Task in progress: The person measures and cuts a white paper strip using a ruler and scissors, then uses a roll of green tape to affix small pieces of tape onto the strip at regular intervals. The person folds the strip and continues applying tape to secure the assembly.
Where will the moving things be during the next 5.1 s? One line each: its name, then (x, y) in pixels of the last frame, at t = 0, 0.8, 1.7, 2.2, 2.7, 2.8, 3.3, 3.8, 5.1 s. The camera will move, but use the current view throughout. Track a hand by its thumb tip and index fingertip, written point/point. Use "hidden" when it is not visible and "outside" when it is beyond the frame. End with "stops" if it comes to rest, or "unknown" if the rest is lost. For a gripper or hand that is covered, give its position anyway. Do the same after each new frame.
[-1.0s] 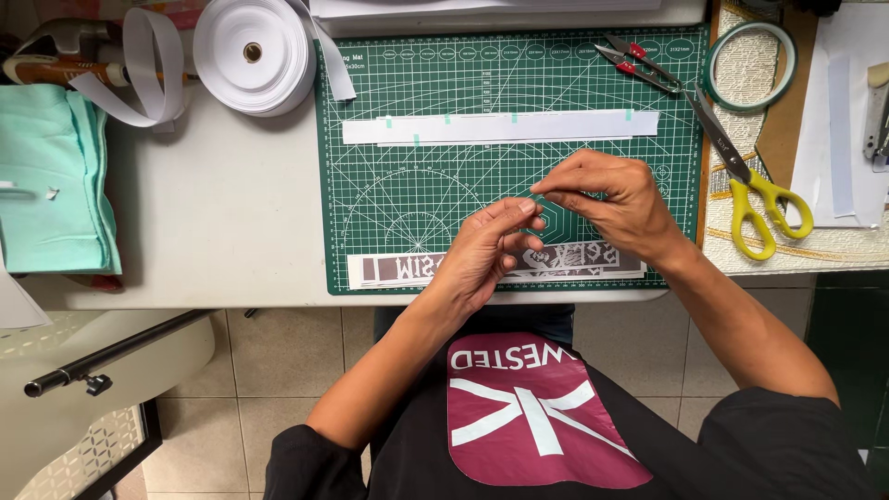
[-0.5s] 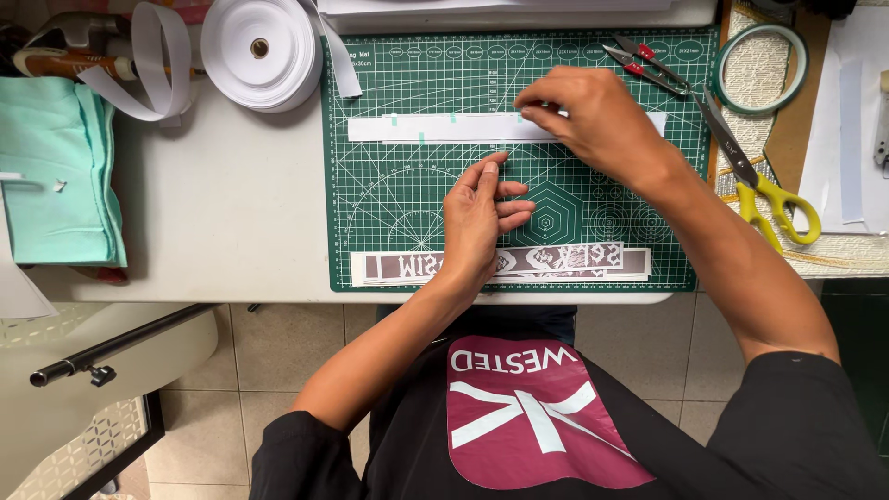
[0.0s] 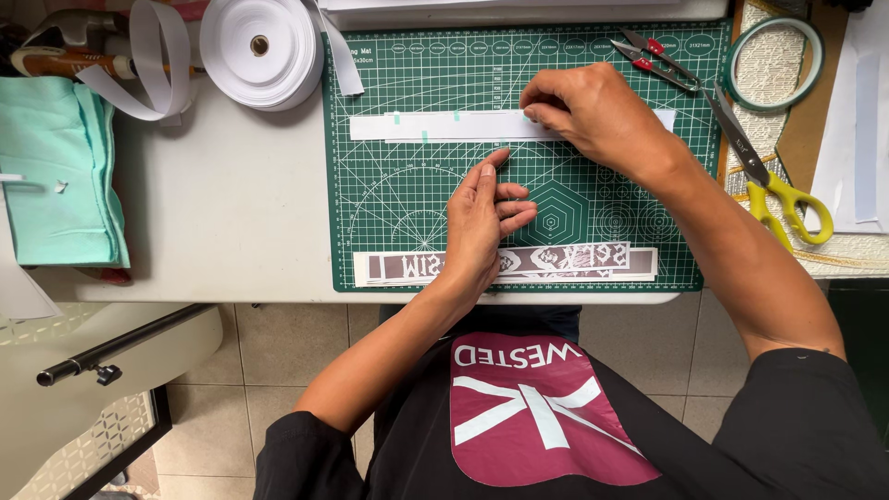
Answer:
left hand: (489, 167)/(508, 152) (489, 167)/(509, 154) (491, 164)/(513, 151) (492, 164)/(512, 151) (493, 168)/(515, 156) (495, 168)/(516, 157) (498, 169)/(520, 157) (493, 165)/(525, 160) (491, 165)/(528, 161)
right hand: (529, 107)/(525, 99) (511, 119)/(507, 107) (503, 124)/(503, 106) (502, 129)/(503, 109) (503, 127)/(504, 109) (503, 127)/(505, 109) (507, 129)/(509, 111) (508, 128)/(515, 120) (511, 131)/(516, 122)

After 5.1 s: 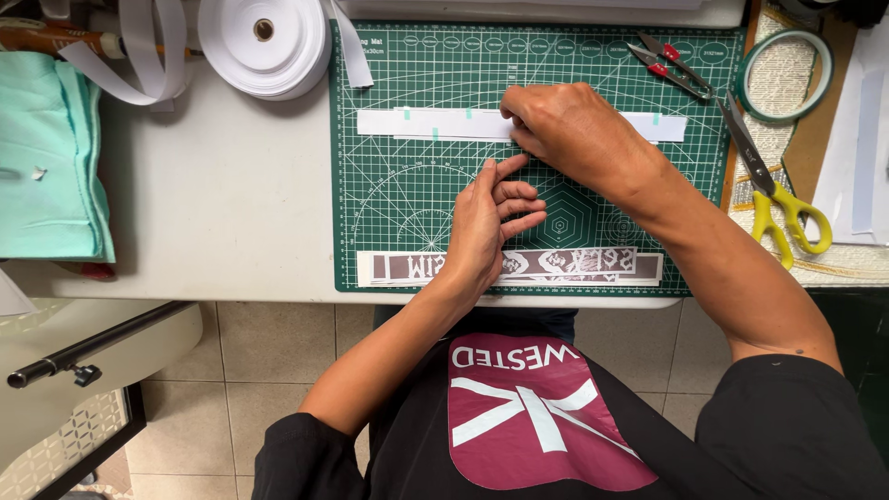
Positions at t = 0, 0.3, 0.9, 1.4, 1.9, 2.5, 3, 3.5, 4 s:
small piece of green tape: hidden hidden hidden hidden hidden outside outside outside (555, 163)
left hand: (490, 162)/(526, 160) (489, 161)/(526, 159) (494, 164)/(490, 147) (522, 189)/(489, 127) (538, 143)/(502, 120) outside outside outside (549, 165)/(559, 160)
right hand: (511, 128)/(516, 119) (510, 127)/(517, 119) (571, 102)/(567, 90) (596, 160)/(586, 128) (597, 140)/(591, 116) (567, 99)/(567, 70) (559, 132)/(555, 103) (569, 132)/(567, 103) (677, 95)/(679, 75)

